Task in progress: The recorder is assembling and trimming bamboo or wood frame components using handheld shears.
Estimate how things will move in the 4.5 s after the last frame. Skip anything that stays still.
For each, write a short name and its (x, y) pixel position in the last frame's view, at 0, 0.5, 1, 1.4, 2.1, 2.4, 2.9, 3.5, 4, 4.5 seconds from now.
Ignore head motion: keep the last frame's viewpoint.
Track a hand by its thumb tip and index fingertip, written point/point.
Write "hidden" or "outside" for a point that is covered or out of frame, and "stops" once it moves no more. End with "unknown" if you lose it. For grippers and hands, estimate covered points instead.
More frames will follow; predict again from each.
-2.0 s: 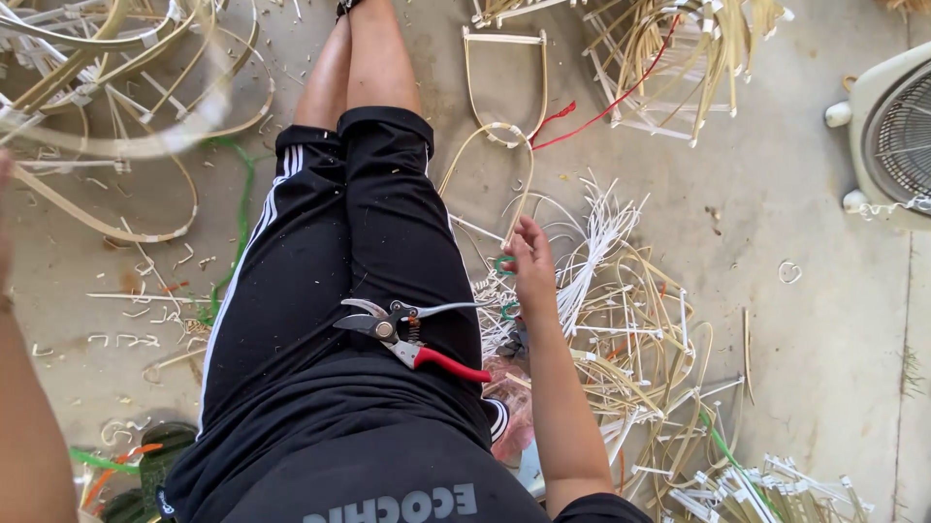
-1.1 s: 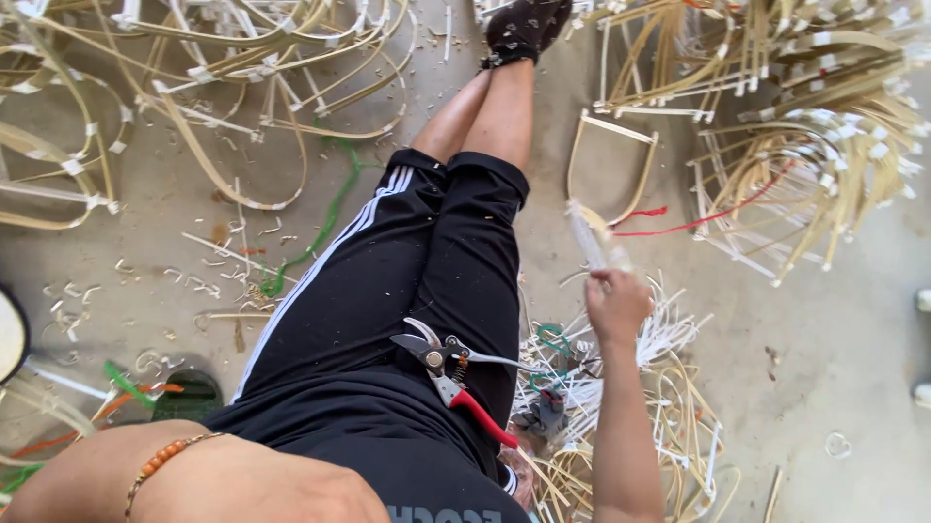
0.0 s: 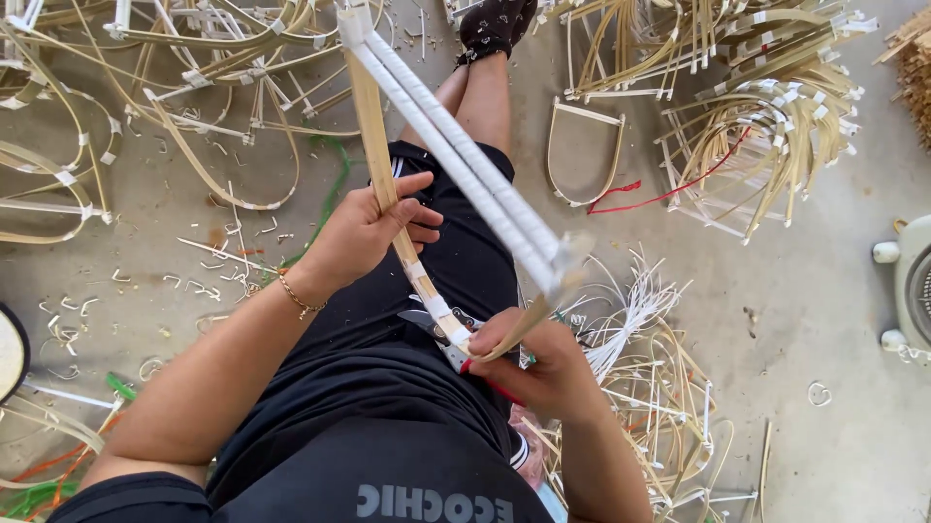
U-shaped bamboo frame with white crossbar: (444, 218) (539, 201) (580, 249) (565, 251) (490, 244) (491, 253) (496, 261) (414, 224) (364, 175) (467, 204)
dark gray work glove with red cuff: (537, 385) (537, 385) (537, 385) (537, 385) (537, 385) (537, 385) (537, 385) (537, 385) (538, 369) (464, 307)
left hand: (409, 202)/(427, 178) (421, 229)/(425, 185) (432, 285)/(448, 209) (432, 280)/(447, 216) (398, 250)/(414, 230) (399, 253)/(417, 236) (406, 255)/(419, 245) (353, 256)/(366, 238) (360, 259)/(380, 250) (416, 277)/(428, 267)
right hand: (478, 369)/(482, 344) (532, 289)/(536, 254) (532, 282)/(526, 259) (523, 286)/(517, 265) (582, 298)/(567, 277) (573, 320)/(563, 304) (553, 343)/(550, 322) (597, 299)/(599, 277) (545, 364)/(562, 361) (473, 269)/(468, 267)

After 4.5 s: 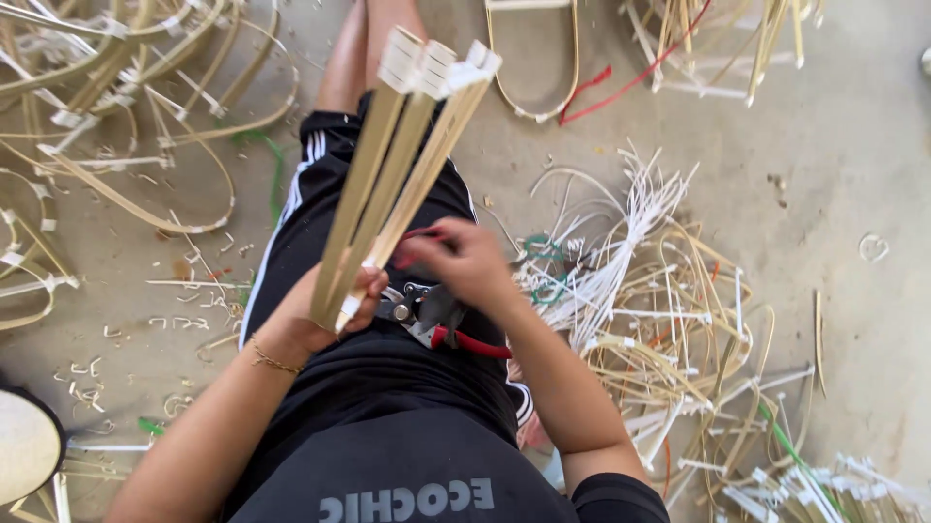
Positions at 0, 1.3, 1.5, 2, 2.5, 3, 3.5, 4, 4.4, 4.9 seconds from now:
U-shaped bamboo frame with white crossbar: (400, 174) (429, 200) (455, 200) (376, 103) (445, 197) (432, 209) (424, 207) (102, 42) hidden hidden
U-shaped bamboo frame with white crossbar: (534, 55) (534, 55) (534, 55) (534, 55) (534, 55) (534, 55) (534, 55) (534, 55) (534, 55) (514, 10)
dark gray work glove with red cuff: (433, 283) (402, 253) (443, 207) (395, 280) (386, 286) (351, 301) (395, 272) (556, 282) (542, 287) (542, 287)
left hand: (369, 270)/(384, 253) (381, 280)/(405, 253) (386, 282)/(411, 244) (298, 224)/(260, 183) (372, 265)/(401, 256) (381, 286)/(405, 250) (384, 293)/(400, 262) (105, 171)/(154, 162) (370, 232)/(347, 184) (370, 231)/(360, 181)
right hand: (427, 242)/(426, 240) (406, 190)/(424, 177) (442, 146)/(458, 144) (438, 228)/(421, 200) (417, 219)/(412, 208) (396, 240)/(414, 228) (409, 209)/(438, 149) (555, 261)/(565, 249) (521, 222)/(534, 204) (501, 143)/(516, 115)

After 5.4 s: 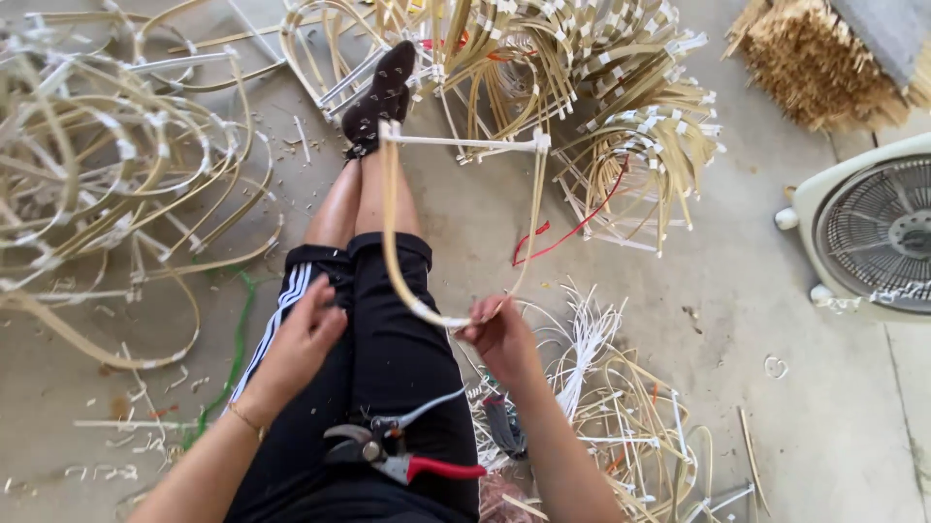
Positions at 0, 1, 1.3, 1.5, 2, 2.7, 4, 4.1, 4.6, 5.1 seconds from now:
U-shaped bamboo frame with white crossbar: (460, 221) outside outside outside outside outside outside outside outside outside
red-handled pruning shears: (390, 455) (390, 455) (390, 455) (390, 455) (390, 455) (390, 455) (390, 455) (390, 455) (472, 433) (419, 472)
left hand: (344, 323)/(329, 287) (240, 369)/(227, 330) (243, 368)/(244, 345) (243, 366)/(248, 353) (221, 367)/(252, 350) (329, 514)/outside (345, 448)/(317, 434) (339, 458)/(328, 419) (301, 393)/(318, 349) (343, 464)/(364, 439)
right hand: (508, 302)/(487, 317) (415, 454)/(426, 399) (400, 497)/(413, 421) (393, 517)/(402, 443) (396, 514)/(404, 457) (385, 519)/outside (406, 493)/(402, 422) (430, 508)/(430, 421) (461, 508)/(453, 466) outside/(410, 454)

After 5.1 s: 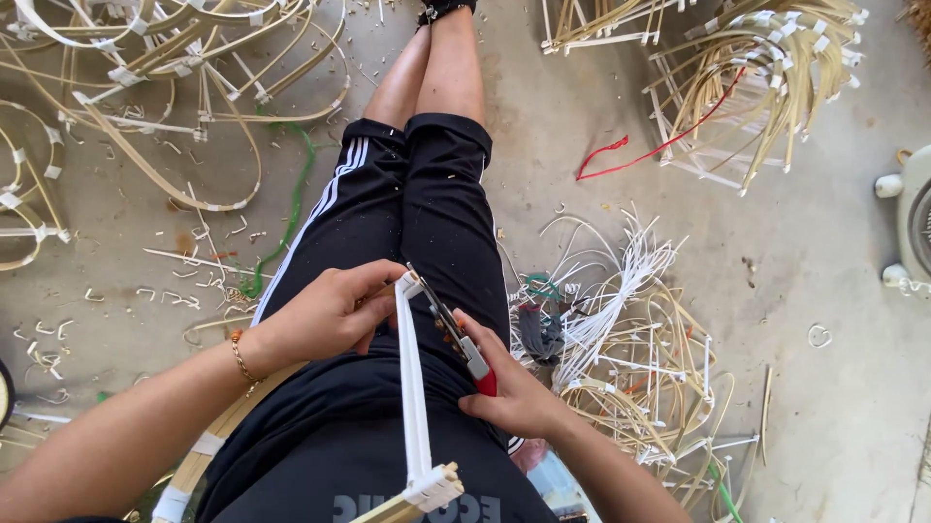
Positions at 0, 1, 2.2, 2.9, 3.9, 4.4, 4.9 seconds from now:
U-shaped bamboo frame with white crossbar: (320, 421) (306, 412) (301, 370) (289, 412) (306, 433) (300, 415) (257, 355)
red-handled pruning shears: (458, 334) (448, 328) (482, 269) (508, 311) (459, 345) (452, 335) (477, 319)
left hand: (393, 302)/(415, 285) (392, 307)/(411, 297) (421, 297)/(434, 290) (402, 297)/(416, 310) (405, 311)/(428, 311) (400, 312)/(426, 296) (381, 240)/(400, 248)
right hand: (464, 407)/(454, 313) (446, 374)/(446, 320) (457, 330)/(452, 273) (472, 356)/(479, 323) (465, 397)/(464, 309) (454, 370)/(456, 317) (469, 376)/(467, 319)

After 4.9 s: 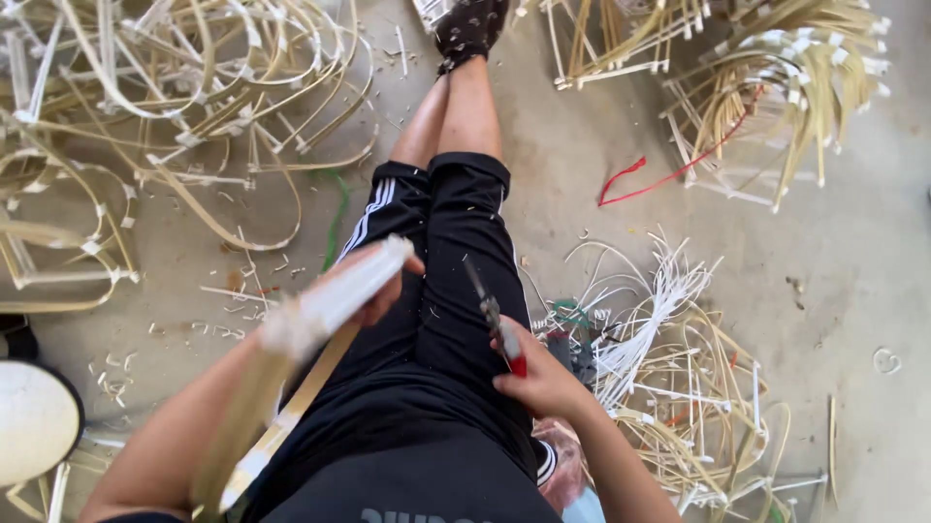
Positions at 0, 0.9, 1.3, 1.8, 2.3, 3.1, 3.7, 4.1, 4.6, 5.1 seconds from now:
U-shaped bamboo frame with white crossbar: (291, 370) (573, 259) (557, 286) (526, 286) (155, 34) hidden hidden hidden hidden hidden
red-handled pruning shears: (499, 327) (465, 344) (465, 344) (465, 344) (455, 346) (536, 336) (674, 298) (767, 273) (586, 116) (489, 90)
left hand: (397, 257)/(416, 263) (429, 320)/(450, 269) (432, 342)/(455, 294) (423, 343)/(442, 296) (249, 186)/(200, 153) (389, 238)/(368, 204) (396, 256)/(373, 213) (306, 247)/(287, 210) (430, 240)/(433, 201) (388, 271)/(401, 225)
right hand: (495, 383)/(489, 327) (551, 273)/(556, 241) (539, 278)/(549, 243) (528, 280)/(529, 249) (450, 354)/(461, 290) (556, 362)/(559, 314) unknown

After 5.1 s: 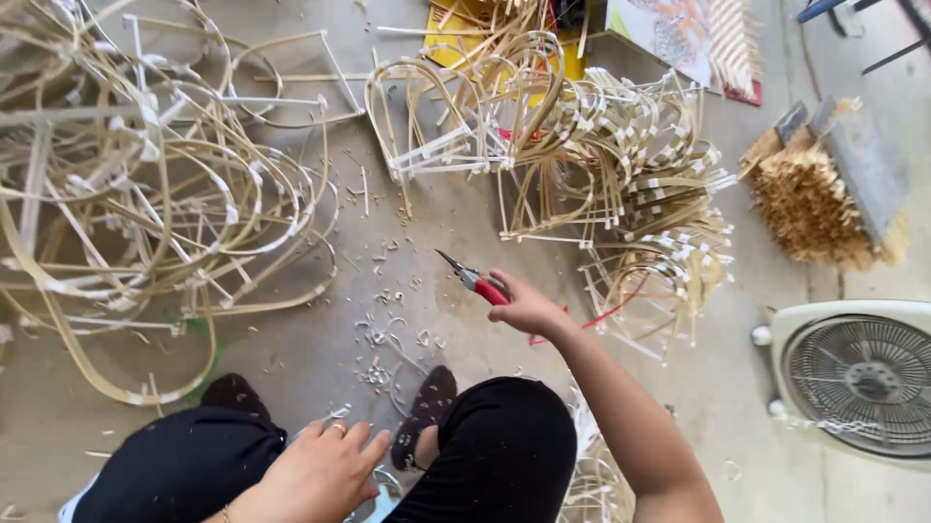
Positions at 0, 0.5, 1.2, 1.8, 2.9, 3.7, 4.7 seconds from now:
red-handled pruning shears: (477, 283) (453, 128) (518, 307) (537, 255) (525, 249) (537, 421) (537, 455)
small bunch of bamboo frames: (436, 119) (425, 95) (496, 274) (523, 310) stops
bunch of taped bamboo frames: (550, 182) (550, 182) (550, 182) (550, 182) (523, 226) (491, 333) (491, 333)
left hand: (373, 498)/(386, 434) (297, 428)/(309, 403) (326, 429)/(326, 368) (342, 404)/(339, 354) (367, 392)/(363, 344) (375, 400)/(371, 346) (409, 405)/(405, 347)
right hand: (491, 316)/(489, 278) (454, 155)/(459, 134) (522, 315)/(524, 311) (540, 279)/(549, 252) (535, 248)/(535, 246) (514, 442)/(548, 425) (614, 429)/(584, 427)

